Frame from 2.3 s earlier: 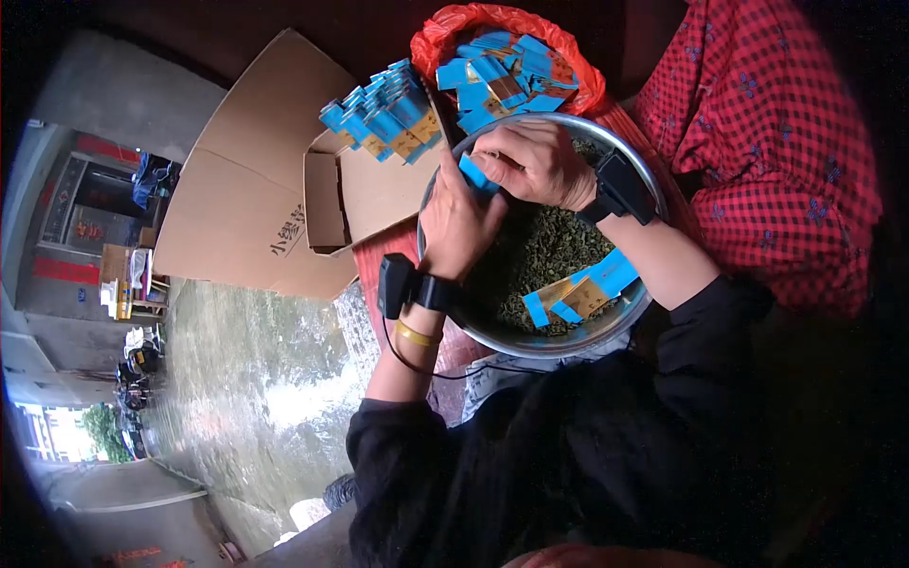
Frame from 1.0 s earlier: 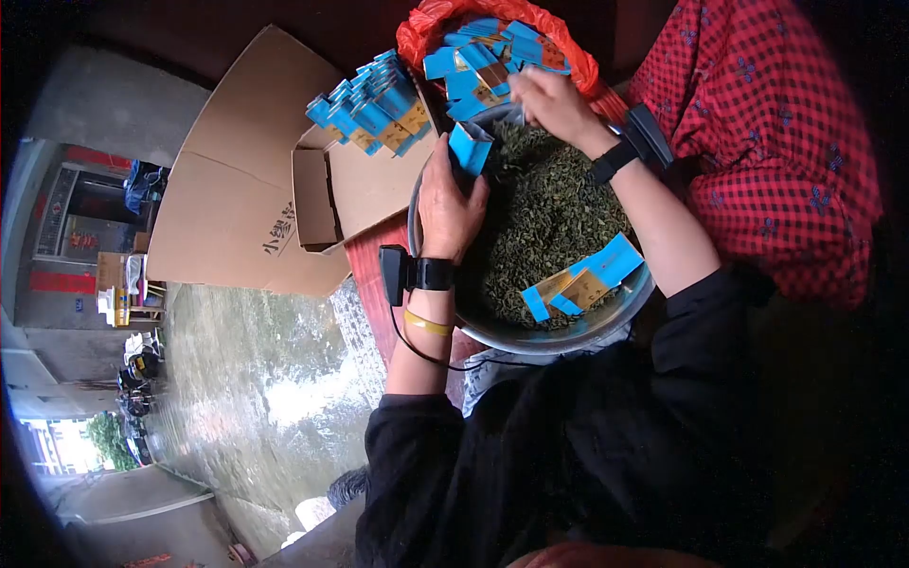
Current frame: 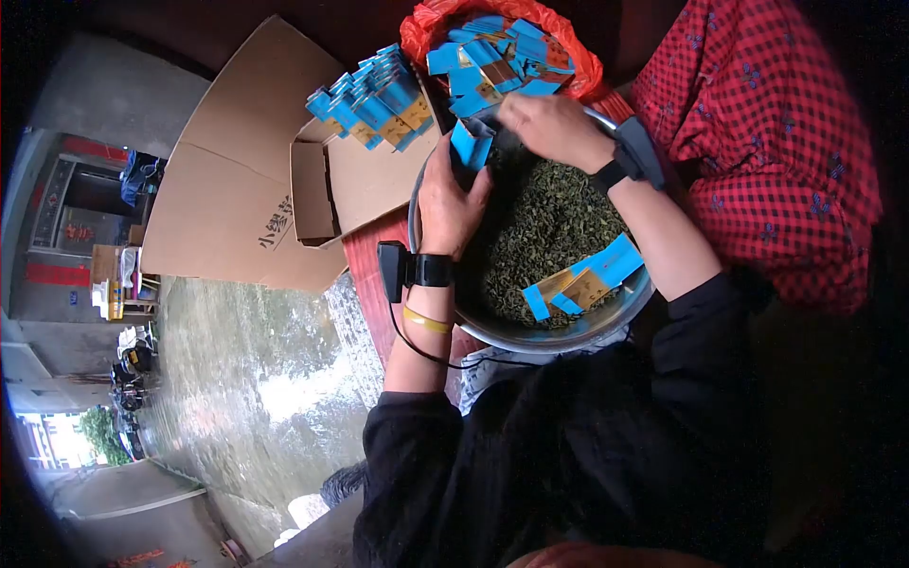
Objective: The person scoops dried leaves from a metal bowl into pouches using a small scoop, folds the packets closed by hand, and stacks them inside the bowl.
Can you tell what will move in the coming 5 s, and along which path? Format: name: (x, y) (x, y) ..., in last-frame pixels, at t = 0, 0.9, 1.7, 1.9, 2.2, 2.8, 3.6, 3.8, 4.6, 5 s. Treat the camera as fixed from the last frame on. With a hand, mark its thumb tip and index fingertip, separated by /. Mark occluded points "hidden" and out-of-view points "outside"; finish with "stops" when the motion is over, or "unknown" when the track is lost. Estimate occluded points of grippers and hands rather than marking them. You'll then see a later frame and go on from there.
small clear plastic scoop: (496, 122) (485, 129) (499, 129) (507, 123) (516, 117) (466, 134) (521, 167) (517, 171) hidden hidden
blue and gold pouch: (469, 153) (472, 159) (464, 157) (462, 156) (463, 156) (467, 157) (468, 157) (471, 166) (496, 171) (472, 169)
left hand: (487, 171)/(450, 133) (491, 175)/(453, 132) (484, 171)/(451, 133) (482, 171)/(448, 133) (483, 171)/(448, 135) (487, 174)/(454, 134) (472, 156)/(452, 136) (451, 154)/(449, 147) (478, 161)/(478, 157) (448, 150)/(448, 153)
right hand: (508, 115)/(516, 116) (480, 136)/(484, 126) (511, 101)/(511, 102) (506, 157)/(497, 153) (514, 85)/(517, 99) (479, 133)/(481, 122) (487, 148)/(494, 140) (487, 148)/(488, 137) (527, 170)/(511, 161) (478, 157)/(494, 148)

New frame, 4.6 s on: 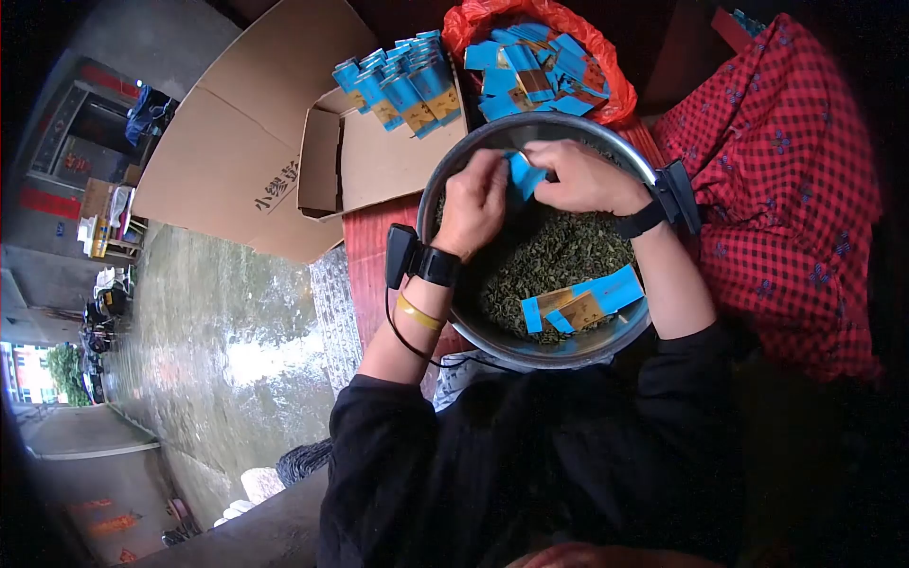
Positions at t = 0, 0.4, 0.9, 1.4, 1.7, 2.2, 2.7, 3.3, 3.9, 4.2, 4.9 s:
small clear plastic scoop: hidden hidden hidden hidden (539, 183) (526, 169) (514, 156) (547, 186) (549, 175) (547, 166) (541, 142)
blue and gold pouch: (523, 179) (501, 172) (492, 186) (488, 153) (494, 177) (374, 114) (352, 95) (361, 89) stops
blue and gold pouch: (591, 304) (591, 304) (591, 304) (591, 304) (591, 304) (591, 304) (591, 304) (591, 304) (568, 247) (479, 147) (493, 163)
left hand: (506, 166)/(506, 161) (479, 148)/(477, 151) (468, 149)/(467, 158) (499, 154)/(489, 139) (483, 149)/(485, 142) (360, 119)/(365, 118) (342, 99)/(338, 97) (449, 150)/(460, 150) (564, 238)/(563, 246) (470, 155)/(475, 147) (477, 171)/(481, 160)
right hand: (550, 185)/(535, 172) (507, 161)/(523, 156) (498, 173)/(517, 179) (510, 138)/(520, 142) (510, 139)/(504, 128) (518, 134)/(507, 128) (515, 155)/(508, 148) (517, 148)/(511, 144) (527, 137)/(515, 135) (551, 179)/(533, 176) (547, 120)/(546, 131)

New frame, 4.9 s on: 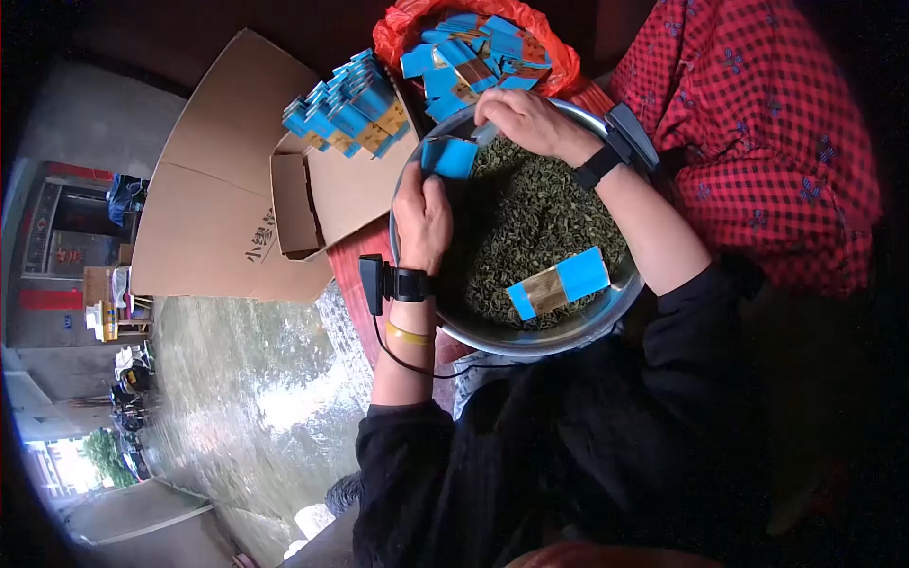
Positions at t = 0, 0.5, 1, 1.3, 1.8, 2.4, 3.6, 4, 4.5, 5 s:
small clear plastic scoop: (484, 132) (489, 123) (494, 114) (481, 120) (485, 119) (486, 115) (468, 104) (475, 156) (466, 123) (451, 142)
left hand: (429, 178)/(432, 166) (418, 181)/(421, 162) (424, 181)/(427, 170) (431, 181)/(429, 161) (483, 181)/(436, 138) (481, 180)/(439, 139) (468, 179)/(431, 144) (459, 176)/(422, 143) (466, 178)/(429, 143) (465, 179)/(429, 145)
right hand: (482, 109)/(487, 120) (478, 185)/(478, 184) (488, 75)/(492, 91) (478, 88)/(480, 99) (486, 77)/(489, 92) (492, 70)/(493, 83) (489, 83)/(491, 78) (484, 154)/(478, 155) (479, 91)/(481, 93) (458, 131)/(467, 122)

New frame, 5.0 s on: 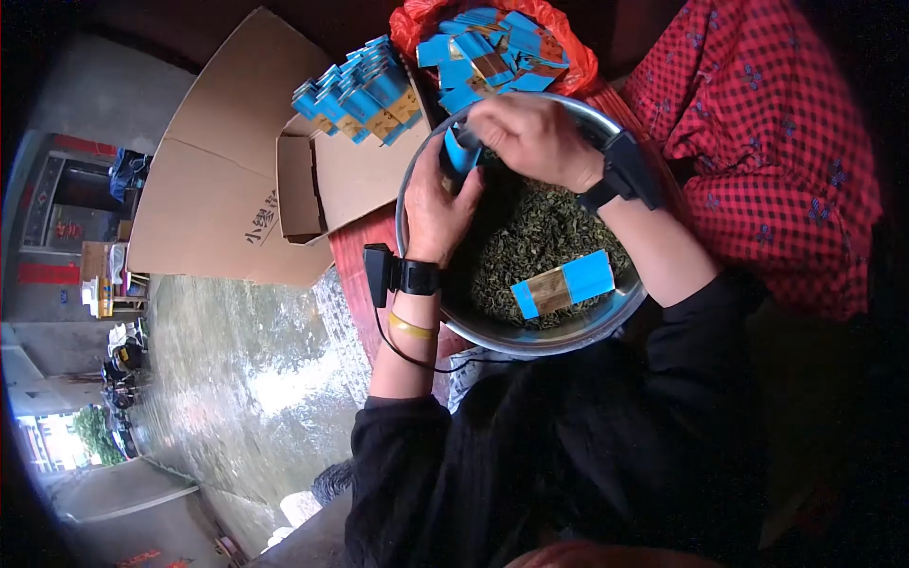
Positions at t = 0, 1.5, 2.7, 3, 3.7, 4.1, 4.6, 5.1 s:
small clear plastic scoop: (467, 133) hidden (469, 163) (465, 156) (485, 171) (493, 175) (502, 179) hidden
blue and gold pouch: (459, 156) (468, 156) (299, 139) (311, 120) (311, 123) (313, 116) hidden hidden
blue and gold pouch: (562, 285) (562, 285) (562, 285) (562, 285) (562, 285) (562, 285) (577, 286) (475, 199)
left hand: (478, 173)/(443, 135) (450, 156)/(446, 166) (279, 140)/(285, 143) (307, 121)/(311, 123) (320, 137)/(317, 132) (319, 132)/(309, 127) (562, 285)/(564, 268) (459, 186)/(463, 181)
right hand: (476, 123)/(485, 115) (470, 153)/(483, 141) (475, 143)/(468, 143) (475, 144)/(471, 143) (482, 154)/(476, 153) (480, 154)/(480, 155) (499, 168)/(495, 169) (481, 143)/(486, 157)

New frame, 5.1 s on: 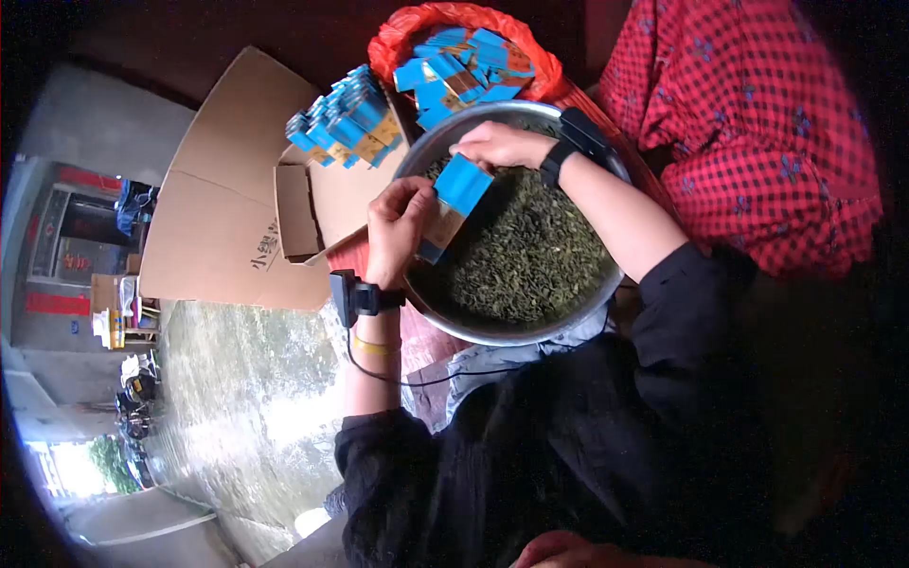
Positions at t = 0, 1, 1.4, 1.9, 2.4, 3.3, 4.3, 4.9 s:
blue and gold pouch: (452, 206) (443, 172) (458, 161) (452, 166) (466, 174) (470, 181) (463, 174) (418, 165)
left hand: (431, 193)/(435, 188) (460, 195)/(416, 157) (473, 183)/(436, 144) (468, 175)/(432, 136) (482, 187)/(451, 153) (480, 192)/(456, 161) (477, 185)/(446, 159) (443, 159)/(407, 155)
right hand: (453, 154)/(460, 167) (439, 150)/(449, 157) (446, 119)/(441, 134) (448, 132)/(441, 143) (467, 148)/(459, 150) (476, 169)/(465, 162) (464, 159)/(469, 161) (492, 166)/(485, 153)

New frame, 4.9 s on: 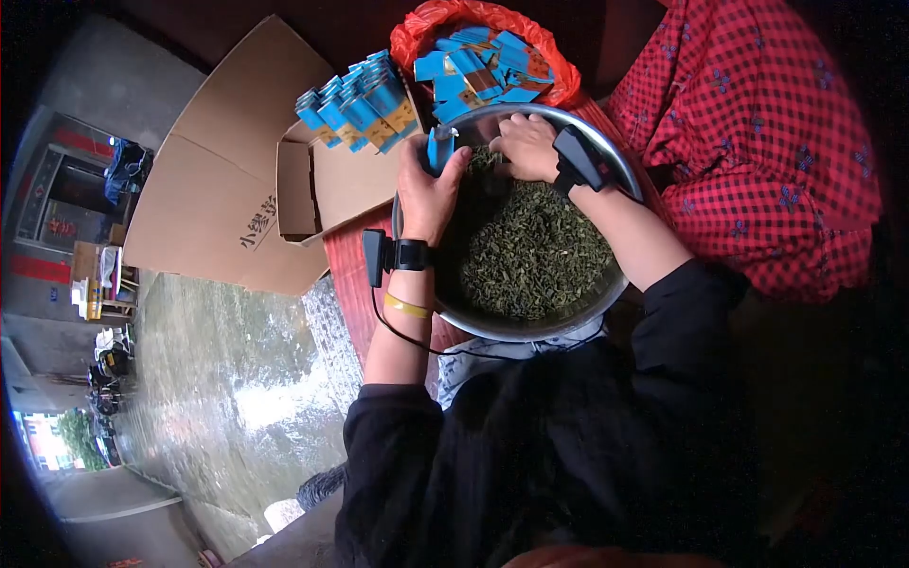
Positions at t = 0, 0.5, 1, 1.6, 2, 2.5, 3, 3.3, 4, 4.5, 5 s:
small clear plastic scoop: (491, 153) (476, 156) (476, 146) (491, 160) (473, 122) (485, 115) (496, 109) (451, 135) (471, 119) (483, 110) (473, 121)
left hand: (466, 150)/(430, 142) (462, 149)/(424, 141) (460, 147)/(423, 139) (462, 150)/(425, 140) (476, 161)/(439, 140) (464, 153)/(428, 140) (470, 157)/(433, 139) (476, 164)/(434, 137) (463, 159)/(423, 126) (463, 168)/(434, 130) (457, 163)/(427, 131)
right hand: (505, 165)/(500, 151) (498, 152)/(500, 144) (482, 132)/(479, 128) (483, 131)/(488, 148) (488, 96)/(485, 105) (484, 172)/(497, 174) (506, 79)/(501, 98) (466, 126)/(466, 120) (483, 170)/(474, 169) (502, 80)/(492, 97) (492, 102)/(490, 99)

